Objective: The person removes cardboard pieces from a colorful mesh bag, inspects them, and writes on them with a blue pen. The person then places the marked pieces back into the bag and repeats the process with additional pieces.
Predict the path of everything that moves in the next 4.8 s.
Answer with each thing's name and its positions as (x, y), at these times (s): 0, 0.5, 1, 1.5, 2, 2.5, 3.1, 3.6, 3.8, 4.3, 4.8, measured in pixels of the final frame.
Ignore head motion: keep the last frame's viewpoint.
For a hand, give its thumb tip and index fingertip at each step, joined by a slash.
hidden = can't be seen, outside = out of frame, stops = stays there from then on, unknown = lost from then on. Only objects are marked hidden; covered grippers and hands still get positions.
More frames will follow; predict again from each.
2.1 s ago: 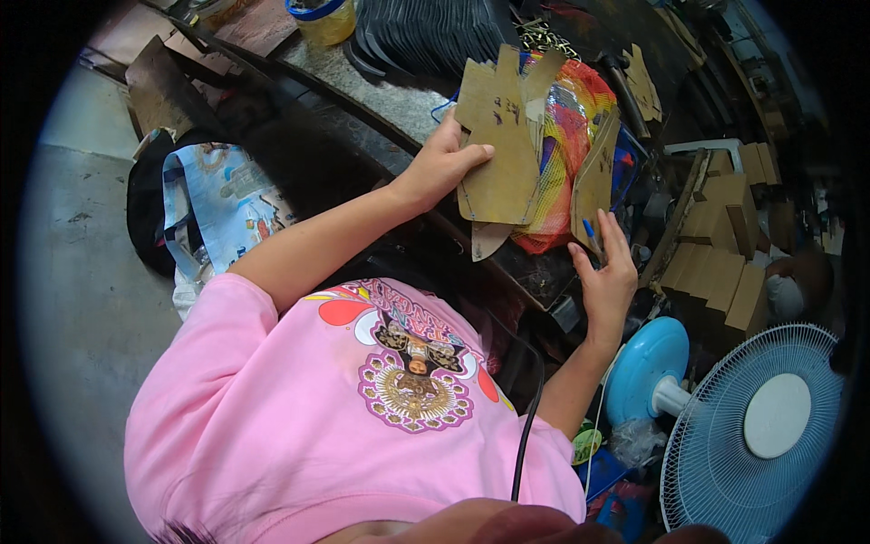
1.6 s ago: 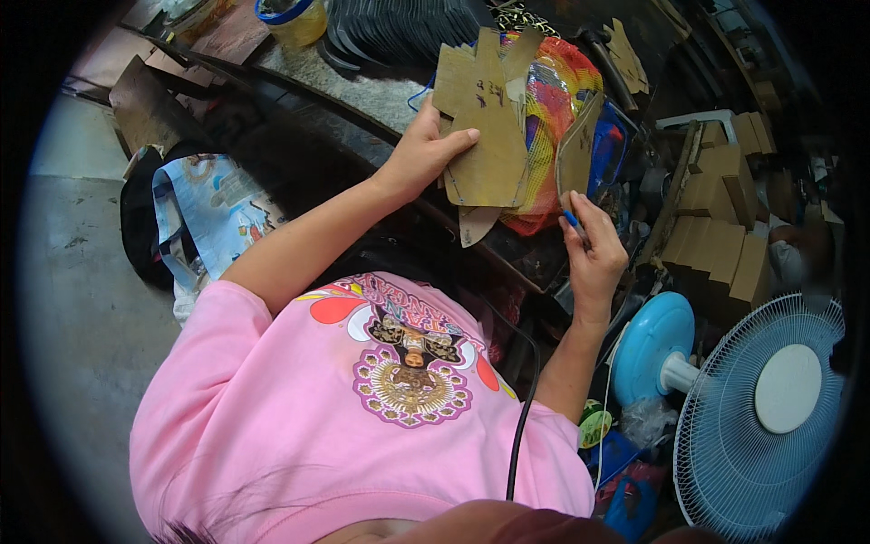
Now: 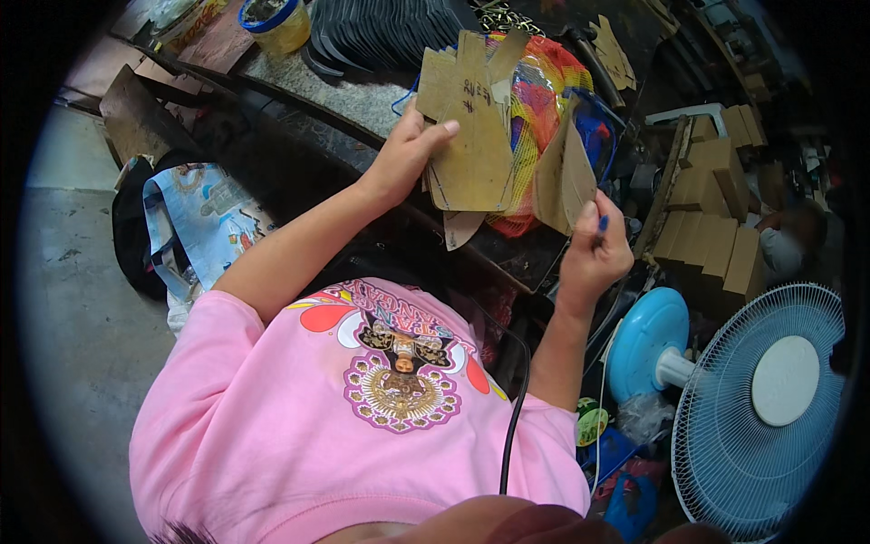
blue pen: (602, 226) (586, 226) (452, 218) (528, 185) (533, 189) (588, 178) (605, 196) (563, 122) (565, 108) (578, 107) (608, 129)
stack of angular cardboard patterns: (470, 131) (471, 132) (452, 113) outside (534, 9) (518, 2) stops
colorful mesh bag: (544, 116) (544, 116) (544, 116) (528, 121) (533, 116) (542, 135) (517, 167) (509, 168) (511, 168) (523, 179) (529, 173)
stack of curved cardboard patterns: hidden hidden hidden hidden hidden hidden (538, 143) (519, 133) (539, 123) (570, 120) (579, 119)
left hand: (454, 127)/(453, 93) (454, 133)/(450, 95) (460, 127)/(451, 84) outside outside (505, 188)/(524, 168) (503, 160)/(513, 135) (491, 146)/(480, 123) (493, 133)/(493, 111) (538, 117)/(536, 75) (511, 54)/(509, 45)
right hand: (561, 201)/(573, 182) (557, 225)/(574, 196) (489, 217)/(476, 180) (534, 193)/(537, 165) (538, 190)/(539, 166) (573, 171)/(574, 144) (586, 189)/(599, 185) (540, 134)/(535, 125) (540, 127)/(536, 117) (547, 133)/(543, 122) (576, 152)/(574, 132)

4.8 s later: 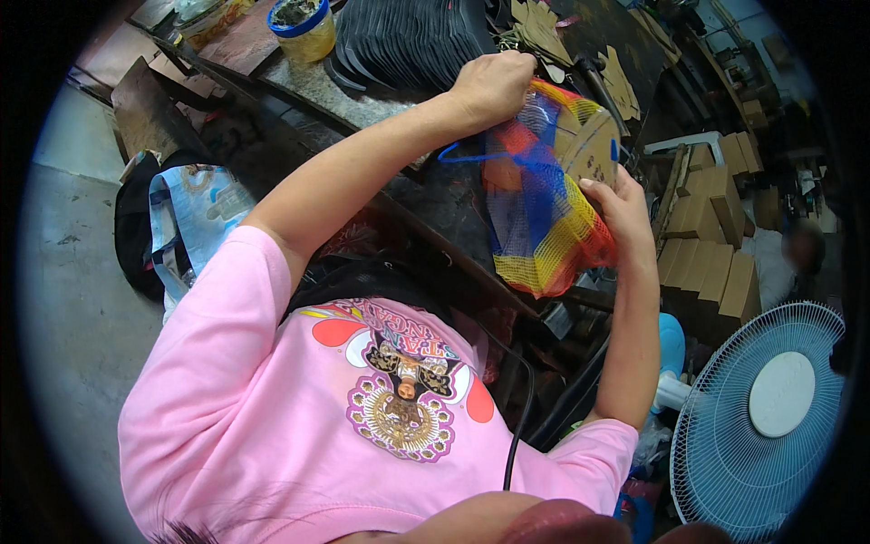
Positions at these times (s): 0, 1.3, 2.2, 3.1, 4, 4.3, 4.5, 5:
blue pen: (614, 158) (616, 166) (679, 154) hidden (669, 177) (650, 172) (625, 157) (621, 166)
colorful mesh bag: (541, 197) (524, 247) stops
stack of curved cardboard patterns: (587, 147) (544, 158) (537, 147) (538, 153) (559, 159) (566, 160) (558, 159) (557, 167)
left hand: (525, 82)/(523, 73) (536, 163)/(549, 152) (533, 159)/(543, 141) (529, 156)/(545, 140) (523, 152)/(545, 141) (535, 163)/(549, 142) (526, 152)/(546, 142) (537, 161)/(549, 143)
right hand: (583, 179)/(582, 160) (573, 171)/(594, 152) (642, 149)/(652, 141) (579, 157)/(587, 167) (633, 171)/(632, 172) (614, 174)/(616, 167) (592, 171)/(594, 159) (592, 186)/(598, 174)

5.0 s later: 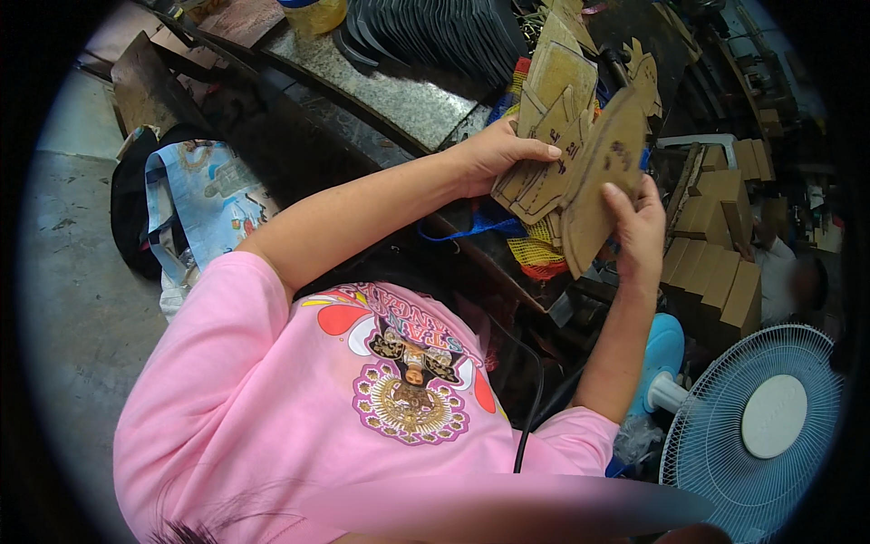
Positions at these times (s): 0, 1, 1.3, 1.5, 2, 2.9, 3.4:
blue pen: (643, 166) (681, 196) (666, 192) (670, 198) (665, 195) (678, 237) (692, 225)
stack of curved cardboard patterns: (578, 160) (594, 173) (590, 171) (593, 174) (592, 173) (606, 189) (610, 177)
left hand: (558, 154)/(570, 134) (542, 143)/(563, 134) (558, 154)/(566, 133) (556, 154)/(565, 132) (550, 120)/(568, 130) (553, 163)/(566, 131) (554, 166)/(566, 135)
right hand: (612, 184)/(618, 171) (648, 198)/(648, 187) (628, 192)/(635, 181) (637, 197)/(642, 186) (629, 191)/(635, 180) (652, 226)/(650, 218) (661, 209)/(662, 197)

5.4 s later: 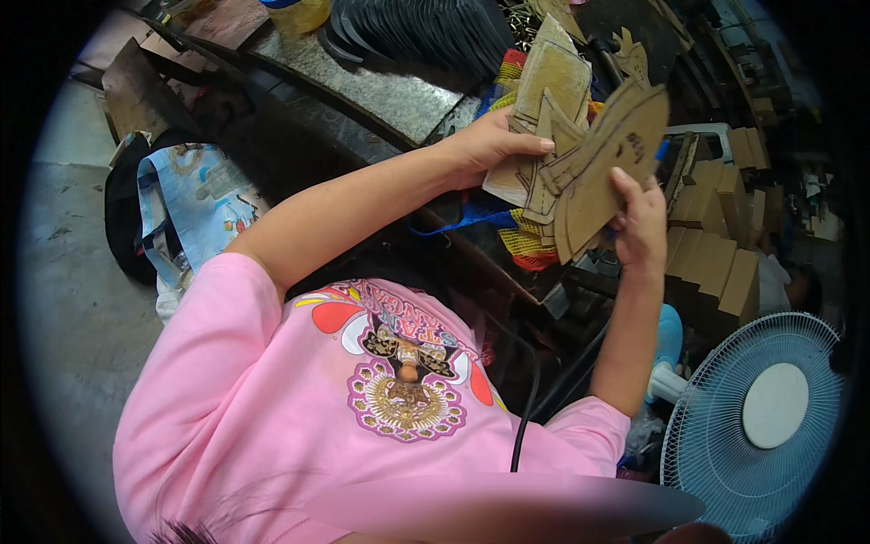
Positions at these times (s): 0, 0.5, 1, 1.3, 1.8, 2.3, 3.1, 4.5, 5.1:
blue pen: (658, 158) (674, 185) (707, 210) (681, 192) (677, 181) (688, 202) (695, 220) (637, 221) (639, 216)
stack of curved cardboard patterns: (582, 156) (591, 159) (606, 171) (600, 163) (598, 156) (627, 182) (631, 190) (579, 203) (579, 202)
leaf-shaped cardboard pattern: hidden hidden hidden hidden (565, 67) (556, 124) (559, 136) (526, 150) (539, 122)
left hand: (549, 142)/(561, 125) (548, 131)/(558, 120) (547, 134)/(559, 120) (549, 138)/(559, 123) (554, 140)/(566, 135) (546, 117)/(561, 126) (546, 126)/(559, 131) (521, 145)/(510, 112) (528, 106)/(542, 98)
right hand: (627, 165)/(628, 156) (638, 177)/(643, 167) (676, 197)/(679, 191) (647, 184)/(650, 172) (639, 167)/(644, 159) (658, 187)/(663, 183) (670, 200)/(669, 199) (610, 205)/(616, 200) (609, 204)/(620, 193)

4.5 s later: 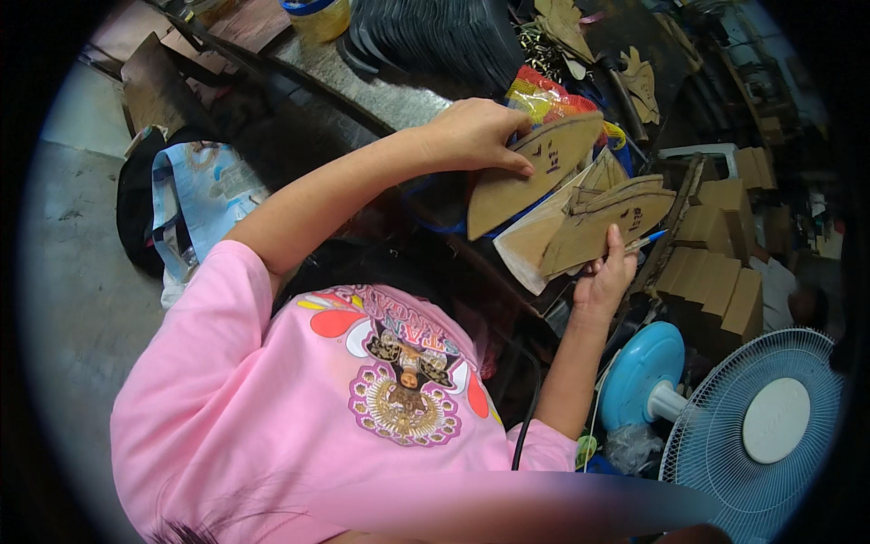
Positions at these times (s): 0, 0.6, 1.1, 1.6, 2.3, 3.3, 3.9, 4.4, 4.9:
leaf-shaped cardboard pattern: (534, 170) (547, 143) stops
left hand: (529, 165)/(519, 132) (537, 127)/(551, 119) stops

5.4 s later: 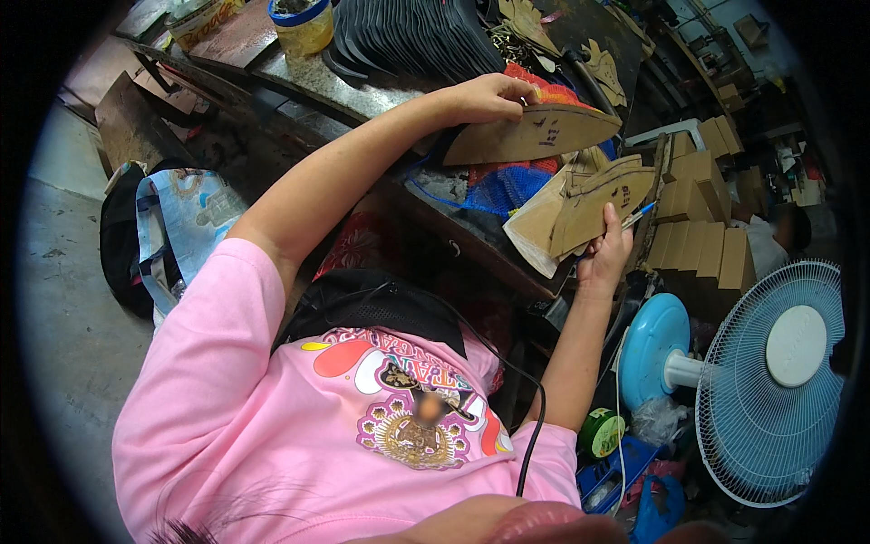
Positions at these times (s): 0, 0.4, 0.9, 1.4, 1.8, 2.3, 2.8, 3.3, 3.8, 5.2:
blue pen: (635, 216) (634, 218) (635, 219) (657, 199) (632, 161) (566, 137) (644, 84) (598, 71) (504, 136) (606, 135)
stack of curved cardboard patterns: (579, 207) (580, 209) (580, 209) (602, 177) (580, 135) (537, 139) (514, 109) (508, 109) (502, 105) (502, 118)
leaf-shaped cardboard pattern: (534, 133) (533, 134) (534, 135) (536, 122) (536, 75) hidden hidden hidden hidden hidden
notched cardboard pattern: hidden hidden hidden hidden hidden hidden (606, 73) (602, 67) (533, 95) (534, 118)
left hand: (515, 120)/(532, 113) (515, 120)/(533, 113) (515, 119)/(531, 113) (520, 106)/(533, 98) (553, 135)/(564, 142) (547, 134)/(546, 126) (518, 101)/(520, 98) (516, 98)/(520, 96) (520, 90)/(525, 91) (521, 105)/(526, 99)
right hand: (610, 205)/(613, 195) (611, 205)/(614, 195) (611, 206)/(614, 197) (636, 183)/(638, 185) (610, 146)/(612, 139) (552, 153)/(565, 124) (625, 88)/(623, 83) (601, 84)/(604, 77) (522, 130)/(521, 107) (563, 123)/(566, 130)

